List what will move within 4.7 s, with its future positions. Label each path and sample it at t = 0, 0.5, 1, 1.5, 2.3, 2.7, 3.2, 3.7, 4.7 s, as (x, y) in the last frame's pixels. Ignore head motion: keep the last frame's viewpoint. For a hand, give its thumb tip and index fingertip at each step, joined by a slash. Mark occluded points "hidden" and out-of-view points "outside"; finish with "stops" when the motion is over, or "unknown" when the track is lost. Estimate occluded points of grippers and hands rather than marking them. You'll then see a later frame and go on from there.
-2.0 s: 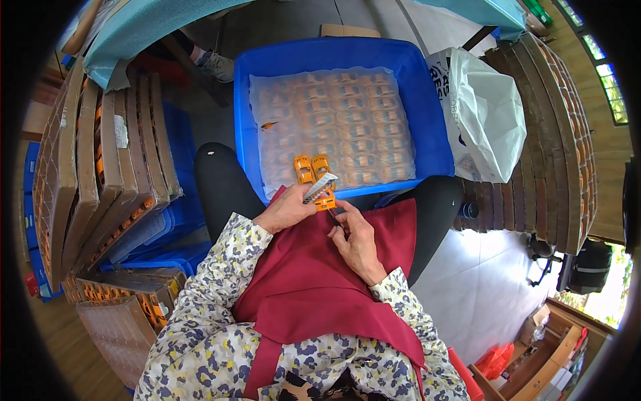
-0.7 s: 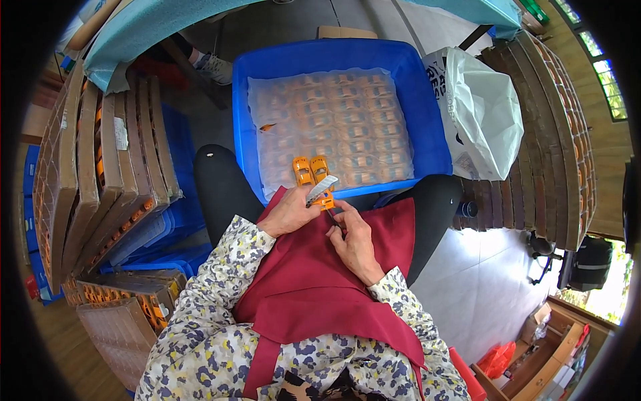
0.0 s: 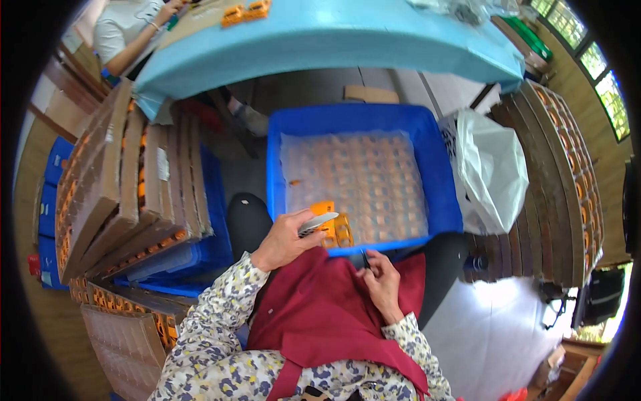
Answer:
orange toy car shell: (322, 213) (186, 49) (199, 34) (195, 32) (195, 32) (195, 32) (195, 32) hidden hidden
black and white sticker sheets: (317, 223) (166, 61) (202, 32) (178, 23) (328, 223) (329, 221) (333, 228) stops
dark tweezers: (366, 261) (366, 258) (373, 259) (374, 257) (359, 249) (358, 254) (362, 250) hidden hidden
left hand: (318, 234)/(319, 219) (181, 70)/(181, 55) (207, 40)/(201, 34) (180, 36)/(182, 26) (327, 205)/(350, 206) (340, 224)/(349, 202) (346, 233)/(355, 210) (347, 235)/(357, 212) (346, 230)/(354, 210)
right hand: (367, 271)/(366, 265) (368, 266)/(368, 260) (373, 265)/(372, 256) (373, 264)/(374, 254) (359, 252)/(359, 237) (357, 260)/(359, 246) (364, 258)/(365, 245) (363, 259)/(365, 244) (362, 263)/(363, 243)

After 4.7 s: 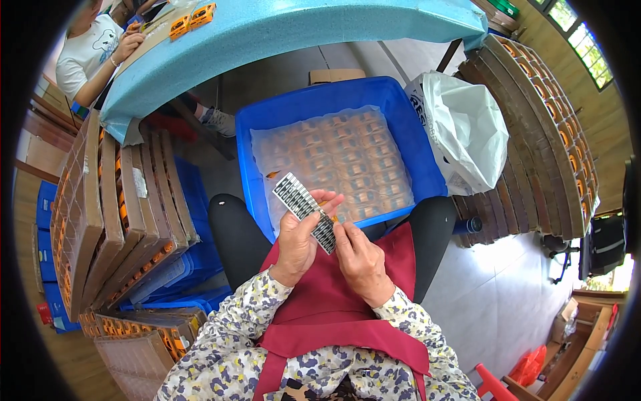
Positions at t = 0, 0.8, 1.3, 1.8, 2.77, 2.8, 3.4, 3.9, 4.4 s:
black and white sticker sheets: (306, 212) (309, 214) (316, 208) (305, 199) (322, 207) (321, 202) (320, 216) stops
dark tweezers: hidden hidden hidden (345, 227) (364, 214) (364, 215) (340, 244) (337, 249) (337, 249)
left hand: (319, 212)/(324, 191) (322, 215)/(327, 193) (331, 223)/(339, 206) (318, 204)/(324, 194) (315, 222)/(314, 214) (316, 220)/(315, 212) (321, 236)/(325, 228) stops
right hand: (342, 243)/(339, 222) (343, 242)/(343, 223) (347, 237)/(346, 224) (354, 234)/(351, 223) (367, 227)/(364, 218) (367, 228)/(362, 219) (347, 255)/(343, 246) stops

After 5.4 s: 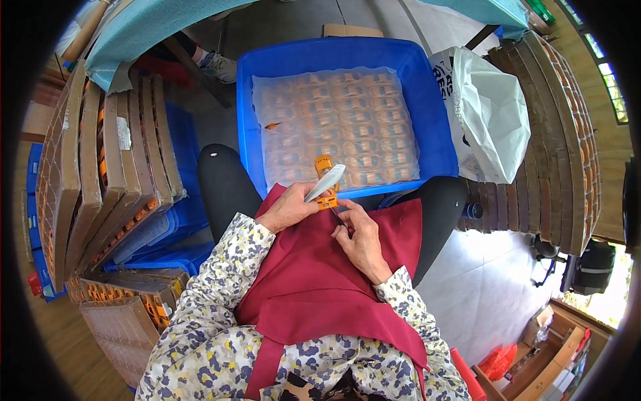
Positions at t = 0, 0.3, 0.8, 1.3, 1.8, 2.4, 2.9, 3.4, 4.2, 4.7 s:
orange toy car shell: (327, 198) (329, 199) (295, 165) (133, 20) outside outside stops
black and white sticker sheets: (325, 182) (330, 186) (287, 155) (93, 37) outside (258, 121) (300, 161) (305, 165) stops
dark tweezers: (339, 219) (338, 217) (354, 208) (356, 205) (360, 204) (349, 184) (341, 192) stops
left hand: (319, 206)/(329, 196) (324, 205)/(327, 195) (289, 173)/(283, 170) (119, 35)/(125, 31) outside (257, 103)/(302, 105) (300, 146)/(344, 152) (307, 151)/(348, 159) (307, 155)/(348, 163) (310, 155)/(350, 168)
right hand: (340, 228)/(341, 218) (344, 226)/(341, 217) (358, 219)/(356, 210) (359, 214)/(359, 205) (361, 211)/(362, 202) (353, 186)/(352, 168) (348, 202)/(345, 184) (348, 205)/(346, 185) (352, 205)/(349, 189) (351, 204)/(349, 190)

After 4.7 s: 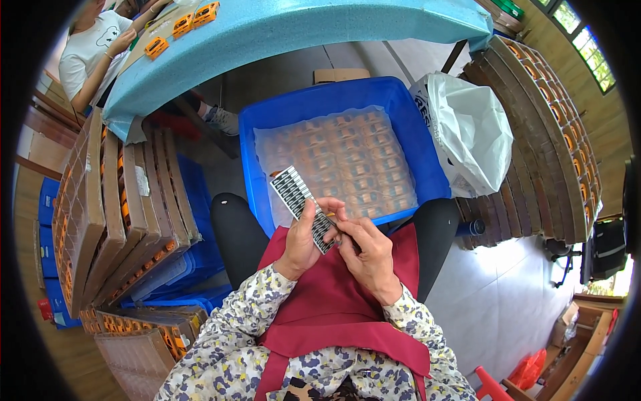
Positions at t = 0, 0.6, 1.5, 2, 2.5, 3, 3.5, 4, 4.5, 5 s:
orange toy car shell: (324, 210) (324, 210) (326, 213) (331, 220) (335, 233) stops
black and white sticker sheets: (303, 209) (310, 207) (341, 231) (323, 203) (329, 218) (330, 218) (331, 219) (331, 219) (332, 219) (338, 225)
dark tweezers: (335, 225) (344, 228) (380, 224) (362, 236) (348, 248) stops
left hand: (304, 196)/(340, 204) (315, 196)/(343, 204) (326, 233)/(330, 230) (334, 226)/(333, 221) (330, 239)/(336, 233) (328, 239)/(337, 233) (328, 240)/(337, 232) (328, 241)/(337, 233) (331, 241)/(337, 233) (333, 239)/(334, 229)
right hand: (345, 235)/(340, 222) (353, 236)/(347, 225) (385, 236)/(383, 230) (367, 246)/(365, 239) (353, 255)/(352, 249) (351, 258)/(352, 252) stops

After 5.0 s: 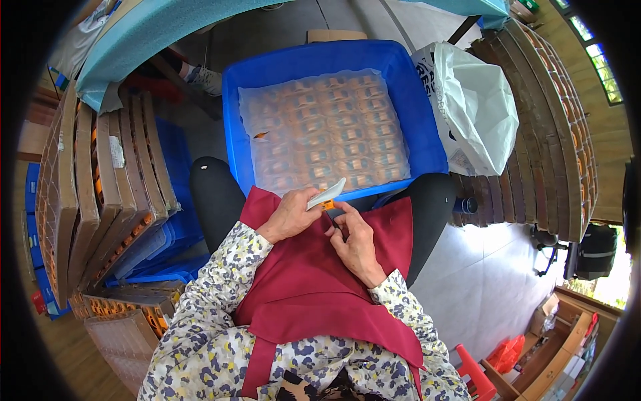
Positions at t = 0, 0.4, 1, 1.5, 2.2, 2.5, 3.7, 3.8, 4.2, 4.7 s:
orange toy car shell: (327, 205) (322, 198) (130, 5) (134, 3) stops
black and white sticker sheets: (327, 193) (320, 187) (115, 18) outside (110, 11) (116, 8) (332, 54) (317, 62) (317, 143) (298, 143)
dark tweezers: (332, 221) (336, 215) (348, 207) (356, 200) (345, 160) (349, 160) hidden hidden hidden hidden
thin white foam sheet: (324, 133) (324, 133) (324, 133) (324, 133) (324, 133) (325, 130) (481, 106) (550, 96) (455, 89) hidden
left hand: (321, 209)/(322, 198) (313, 200)/(313, 191) (124, 22)/(125, 17) (146, 5)/outside (116, 15)/(112, 14) (120, 11)/(116, 8) (387, 88)/(397, 72) (357, 84)/(365, 73) (327, 160)/(331, 159) (312, 153)/(317, 148)
right hand: (336, 229)/(338, 222) (341, 227)/(338, 214) (350, 218)/(349, 207) (350, 206)/(357, 203) (347, 160)/(349, 157) (349, 160)/(348, 157) (493, 141)/(499, 131) (546, 134)/(554, 124) (461, 114)/(460, 109) (455, 128)/(458, 129)

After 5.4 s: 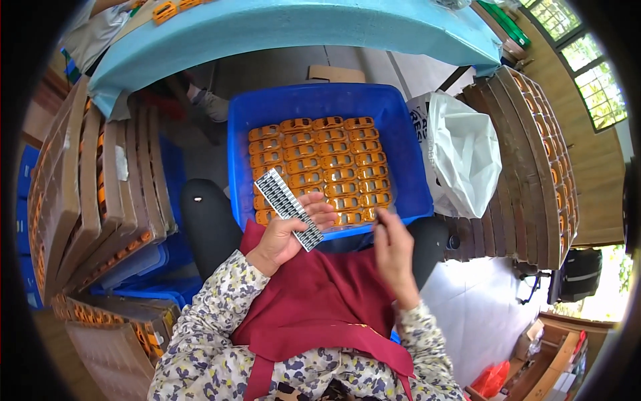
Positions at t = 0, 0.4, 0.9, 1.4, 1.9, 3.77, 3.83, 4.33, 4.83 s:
black and white sticker sheets: (288, 209) (290, 214) (297, 217) (298, 218) (299, 219) (304, 220) (306, 221) (306, 223) hidden
dark tweezers: (379, 221) (334, 241) (329, 234) (327, 234) (327, 235) stops
left hand: (310, 219)/(323, 194) (316, 227)/(325, 194) (322, 231)/(332, 200) unknown
right hand: (384, 225)/(384, 208) (336, 249)/(337, 230) (336, 247)/(337, 232) (335, 249)/(335, 234) stops

